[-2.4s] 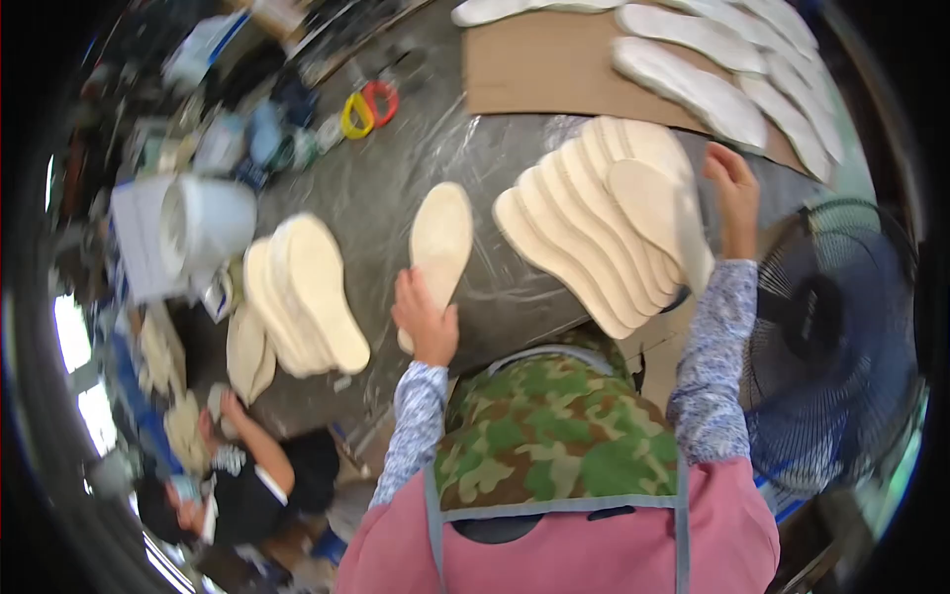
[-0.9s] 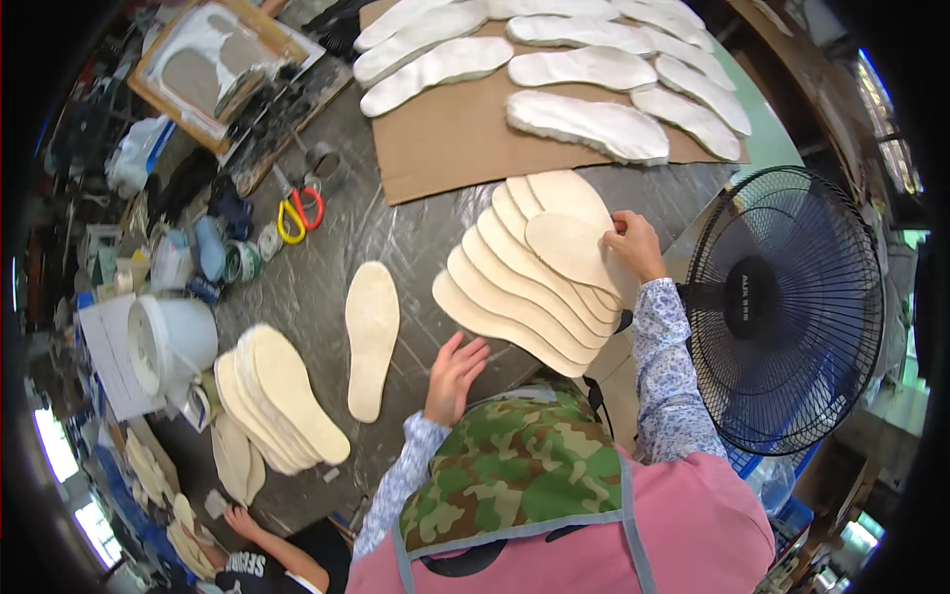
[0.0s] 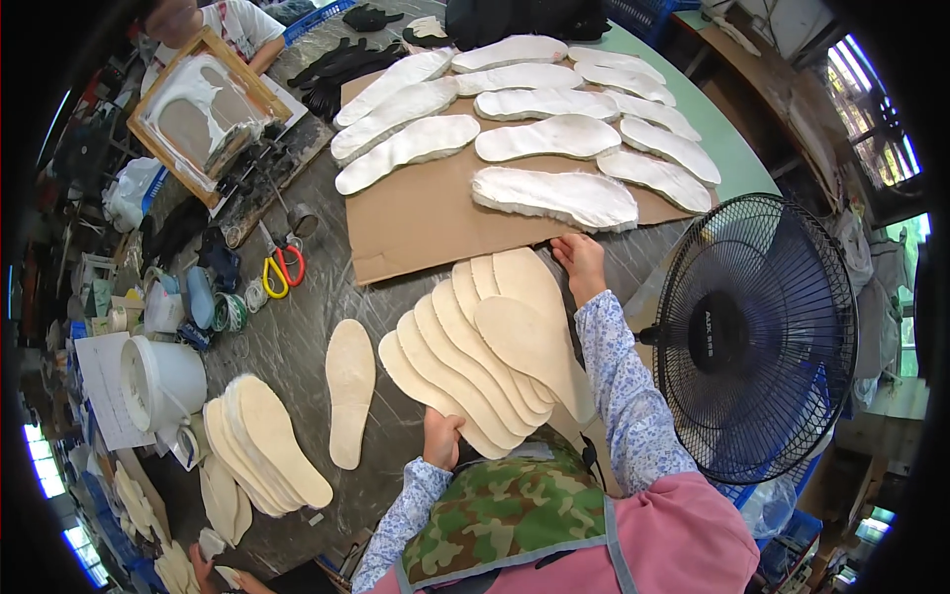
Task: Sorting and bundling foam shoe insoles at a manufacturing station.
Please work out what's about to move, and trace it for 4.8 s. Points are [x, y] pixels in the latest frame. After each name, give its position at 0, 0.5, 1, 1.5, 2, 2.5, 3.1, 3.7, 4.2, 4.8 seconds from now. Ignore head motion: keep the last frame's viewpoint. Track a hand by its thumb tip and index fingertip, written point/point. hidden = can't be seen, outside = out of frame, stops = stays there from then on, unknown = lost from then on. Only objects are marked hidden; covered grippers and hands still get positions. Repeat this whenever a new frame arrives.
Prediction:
fanned stack of cream foam insoles: [487, 349] [501, 353] [480, 387] [475, 394] [429, 396] [409, 393] [373, 425] [301, 465] stops
stack of fur-lined cream insoles: [260, 445] [260, 445] [260, 445] [260, 445] [260, 445] [260, 445] [260, 445] [260, 445] [260, 452] [247, 463]
left hand: [461, 422]/[446, 382] [472, 403]/[463, 381] [463, 420]/[459, 409] [440, 455]/[425, 422] [371, 431]/[360, 404] [359, 418]/[353, 398] [366, 488]/[336, 456] [284, 526]/[274, 516] [267, 500]/[252, 486] [260, 501]/[247, 487]
right hand: [565, 234]/[561, 232] [622, 217]/[617, 212] [606, 233]/[601, 223] [552, 379]/[556, 364] [498, 424]/[497, 402] [493, 420]/[492, 402] [476, 398]/[462, 374] [301, 463]/[278, 466] [287, 459]/[286, 460] [254, 480]/[251, 475]

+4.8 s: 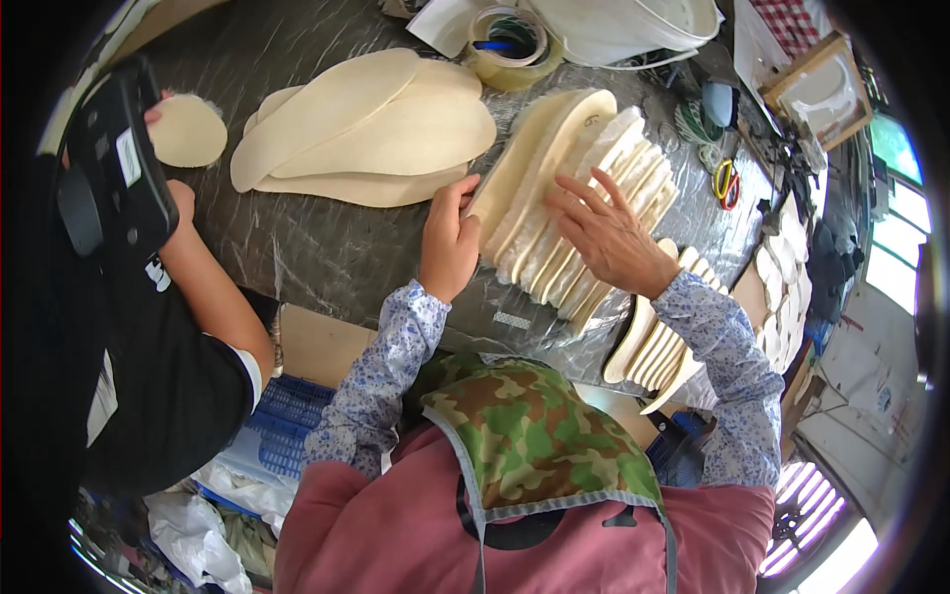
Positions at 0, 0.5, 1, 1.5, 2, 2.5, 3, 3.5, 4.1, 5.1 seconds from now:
fanned stack of cream foam insoles: [658, 342] [658, 342] [658, 342] [698, 339] [686, 334] [718, 359] stops
single cream foam insole: [685, 322] [685, 322] [685, 322] [685, 322] [651, 348] [685, 356] [670, 372] [699, 388] [688, 378] [688, 378]
stack of fur-lined cream insoles: [572, 200] [590, 202] [595, 210] stops
white fur insole liner: [771, 343] [771, 343] [771, 343] [771, 343] [771, 343] [771, 343] [771, 343] [783, 348] [788, 358] [839, 295]
left hand: [469, 217]/[475, 181] [517, 225]/[521, 202] [527, 227]/[527, 196] [598, 341]/[623, 317] [638, 363]/[647, 329] [678, 386]/[675, 380] [666, 402]/[654, 399] [723, 371]/[718, 369] [793, 354]/[800, 356] [867, 333]/[873, 324]
right hand: [570, 232]/[557, 211] [583, 237]/[571, 225] [618, 268]/[635, 251] [665, 362]/[682, 360] [680, 371]/[682, 354] [723, 396]/[731, 376] [767, 377]/[765, 376] [784, 365]/[780, 363] [791, 364]/[789, 360] [751, 390]/[751, 387]

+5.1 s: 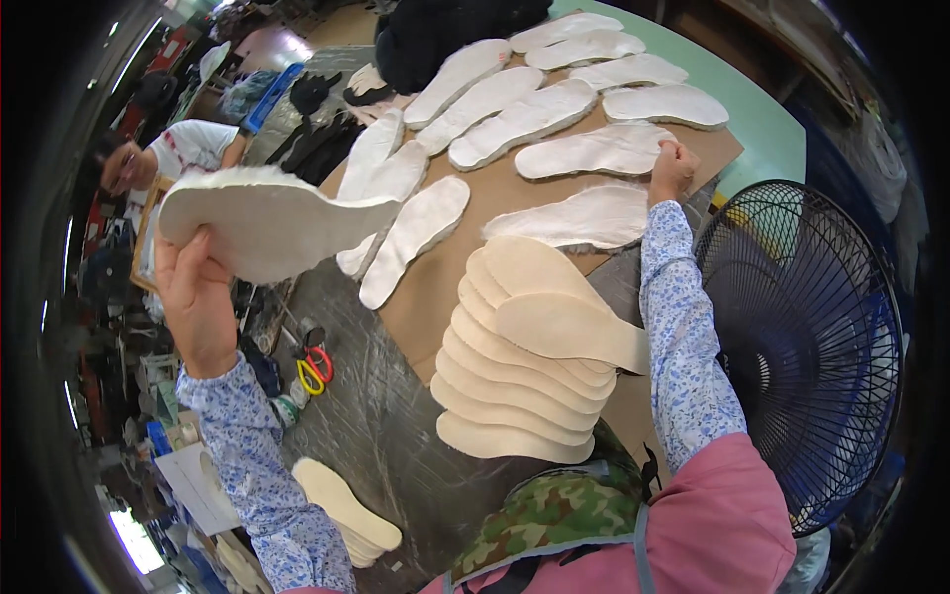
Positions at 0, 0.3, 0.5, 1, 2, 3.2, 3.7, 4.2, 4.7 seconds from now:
white fur insole liner: [275, 223] [255, 358] [264, 434] [289, 451] [437, 462] [418, 481] [427, 477] [438, 480] [445, 479]
white fur insole liner: [597, 151] [591, 147] [568, 150] [582, 154] stops
left hand: [196, 234]/[191, 192] [161, 388]/[147, 340] [178, 456]/[157, 411] [260, 472]/[244, 453] [439, 527]/[426, 514] [439, 541]/[437, 532] [460, 540]/[466, 519] [428, 527]/[426, 513] [377, 475]/[372, 463]
right hand: [664, 144]/[660, 142] [663, 138]/[662, 130] [653, 128]/[653, 115] [297, 457]/[259, 408] [398, 384]/[394, 372] [649, 477]/[655, 473] [526, 508]/[537, 508] [498, 503]/[509, 504] [507, 477]/[506, 473]

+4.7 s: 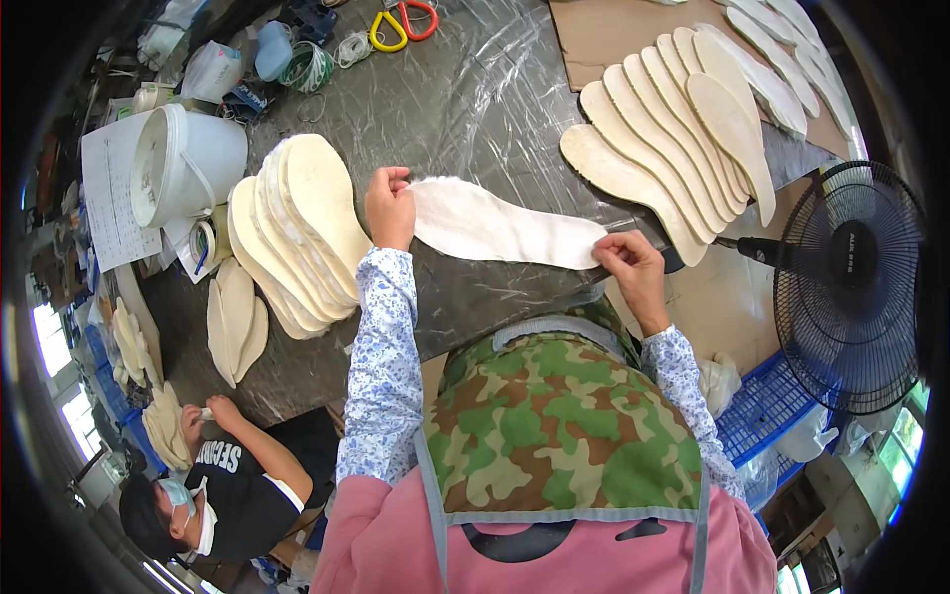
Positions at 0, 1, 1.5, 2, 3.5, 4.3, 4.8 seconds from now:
fanned stack of cream foam insoles: [680, 134] [680, 134] [668, 129] [670, 127] [670, 127] [656, 108] [677, 100]
single cream foam insole: [634, 183] [634, 183] [634, 183] [635, 202] [634, 201] [632, 127] [543, 139]
white fur insole liner: [505, 227] [552, 239] [586, 219] stops
stack of white fur insole liners: [760, 79] [760, 79] [760, 79] [751, 77] [755, 59] stops
left hand: [401, 192]/[401, 173] [417, 220]/[427, 211] [570, 190]/[556, 180] [580, 191]/[571, 164] [567, 182]/[571, 170] [558, 123]/[548, 99] [441, 170]/[437, 136]
right hand: [599, 252]/[601, 246] [707, 219]/[713, 202] [728, 145]/[748, 132] [748, 64]/[744, 52] [766, 58]/[765, 53] [730, 89]/[731, 87] [707, 76]/[718, 46]

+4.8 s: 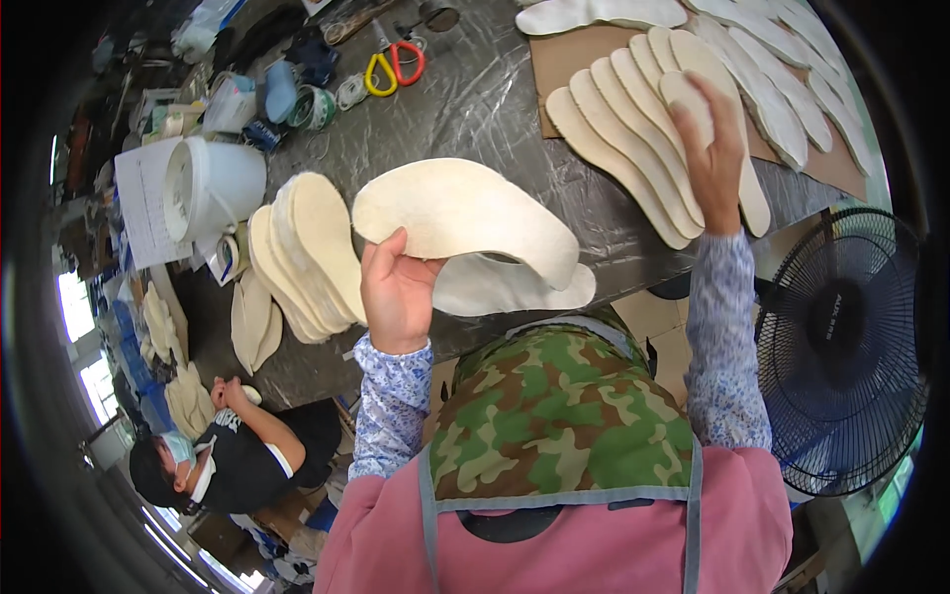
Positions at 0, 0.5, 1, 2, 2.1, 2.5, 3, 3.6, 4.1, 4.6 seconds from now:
single cream foam insole: [468, 212] [423, 303] [486, 321] [473, 323] [475, 332] [493, 357] [430, 330] [434, 244] [492, 302] [495, 289]
left hand: [394, 232]/[398, 197] [362, 284]/[351, 233] [414, 319]/[410, 293] [375, 312]/[378, 307] [381, 318]/[383, 314] [401, 337]/[404, 330] [352, 300]/[358, 291] [332, 235]/[338, 219] [400, 292]/[402, 285] [411, 286]/[408, 268]
right hand: [674, 122]/[692, 85] [563, 304]/[521, 287] [571, 329]/[570, 306] [578, 331]/[575, 317] [582, 329]/[577, 318] [679, 336]/[683, 331] [534, 308]/[536, 291] [574, 242]/[573, 220] [598, 315]/[599, 305] [599, 305]/[606, 286]

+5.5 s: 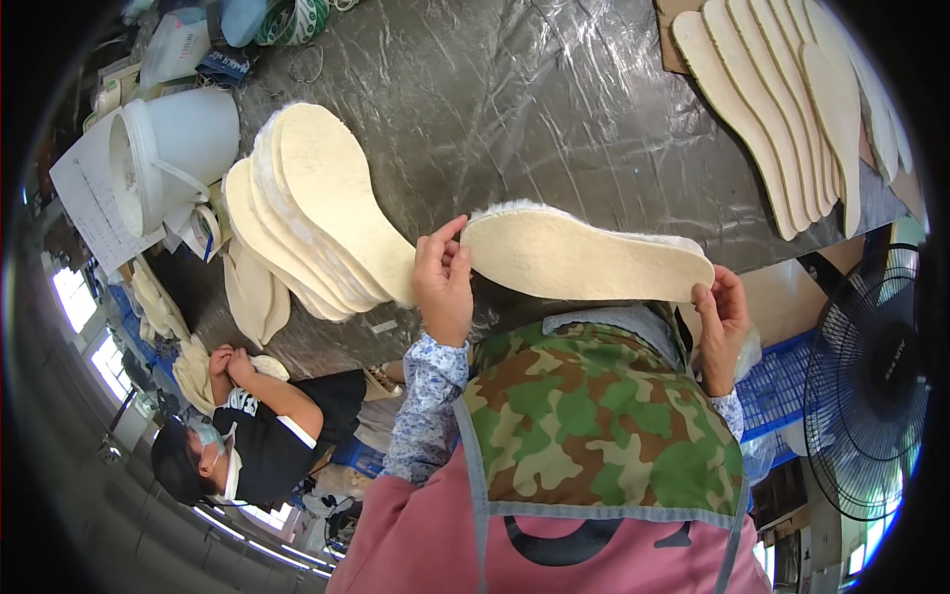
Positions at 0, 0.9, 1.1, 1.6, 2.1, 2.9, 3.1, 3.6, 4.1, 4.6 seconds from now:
single cream foam insole: [585, 258] [584, 262] [586, 262] [581, 260] [581, 259] [578, 253] [578, 253] [568, 242] [521, 207] [547, 182]
left hand: [464, 249]/[462, 222] [453, 247]/[452, 222] [454, 247]/[452, 222] [454, 249]/[452, 225] [452, 249]/[452, 225] [546, 270]/[556, 227] [547, 269]/[555, 221] [479, 283]/[444, 246] [473, 231]/[485, 193] [424, 171]/[439, 132]
right hand: [700, 288]/[707, 268] [689, 283]/[694, 270] [694, 281]/[696, 273] [692, 274]/[694, 268] [694, 276]/[700, 268] [590, 302]/[561, 262] [587, 298]/[560, 258] [591, 277]/[570, 233] [609, 216]/[598, 171] [684, 254]/[660, 246]

